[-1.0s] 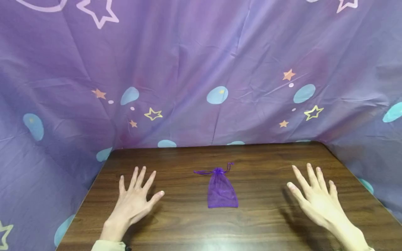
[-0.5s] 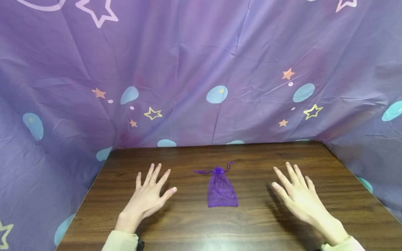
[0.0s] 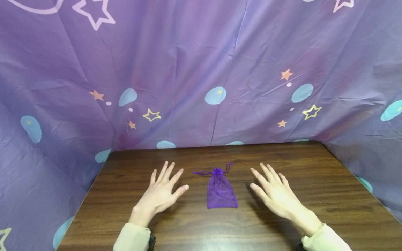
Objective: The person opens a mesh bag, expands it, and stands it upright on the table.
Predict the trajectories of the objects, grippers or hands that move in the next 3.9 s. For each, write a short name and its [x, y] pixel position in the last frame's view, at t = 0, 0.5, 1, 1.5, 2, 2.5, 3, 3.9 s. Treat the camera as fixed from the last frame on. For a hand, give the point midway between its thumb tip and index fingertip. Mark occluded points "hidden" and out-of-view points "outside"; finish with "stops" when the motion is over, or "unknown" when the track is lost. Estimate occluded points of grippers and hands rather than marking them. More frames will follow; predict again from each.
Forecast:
purple mesh drawstring bag: [220, 191] [220, 191] [220, 191] [220, 192] [219, 192] [212, 185] [209, 175] [213, 180]
left hand: [191, 176] [199, 176] [208, 175] [216, 176] [217, 175] [215, 167] [210, 157] [213, 159]
right hand: [256, 176] [244, 178] [232, 179] [226, 174] [223, 173] [219, 167] [216, 157] [222, 161]

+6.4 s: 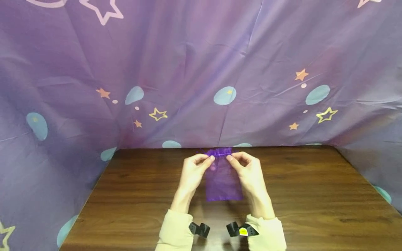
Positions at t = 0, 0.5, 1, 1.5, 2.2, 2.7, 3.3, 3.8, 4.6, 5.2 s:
purple mesh drawstring bag: [222, 175] [220, 175] [219, 173] [215, 171] [218, 170] [220, 171] [223, 177] [221, 184] [224, 192] [224, 196]
left hand: [218, 157] [217, 156] [215, 156] [211, 154] [212, 155] [209, 149] [220, 162] [223, 167] [219, 166] [216, 165]
right hand: [232, 156] [233, 157] [233, 158] [233, 157] [236, 157] [238, 158] [236, 161] [231, 168] [232, 171] [235, 174]

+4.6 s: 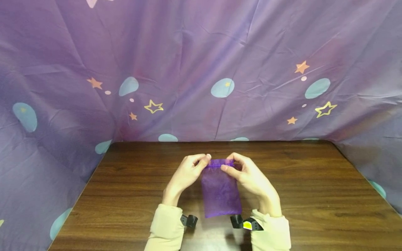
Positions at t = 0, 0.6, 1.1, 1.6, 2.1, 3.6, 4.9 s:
purple mesh drawstring bag: [220, 188] [220, 191] [212, 190] [212, 187] [216, 193] [215, 175] [219, 165]
left hand: [216, 161] [212, 159] [206, 161] [207, 162] [210, 168] [203, 148] [212, 156]
right hand: [229, 166] [232, 169] [228, 168] [230, 163] [229, 171] [232, 163] [235, 160]

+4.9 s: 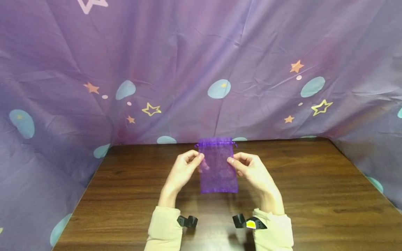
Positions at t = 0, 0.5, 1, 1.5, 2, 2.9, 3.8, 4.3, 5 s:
purple mesh drawstring bag: [217, 166] [219, 164] [221, 162] [216, 162] [218, 164] [215, 159] [214, 157] [214, 157] [211, 167]

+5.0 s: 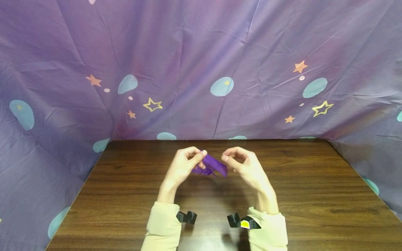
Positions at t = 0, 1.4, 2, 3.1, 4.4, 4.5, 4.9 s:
purple mesh drawstring bag: [212, 165] [215, 164] [215, 164] [214, 163] [210, 156] stops
left hand: [211, 155] [221, 161] [220, 160] [216, 160] [215, 160] [215, 161] [217, 164]

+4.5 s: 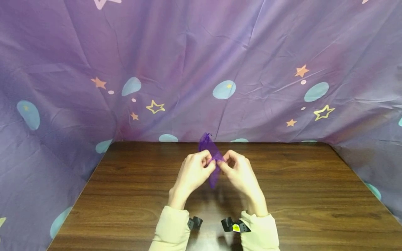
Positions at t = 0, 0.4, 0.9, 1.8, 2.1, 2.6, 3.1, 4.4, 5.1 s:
purple mesh drawstring bag: [212, 158] [214, 159] [213, 153] [211, 150] [214, 150] [218, 150] [219, 148] stops

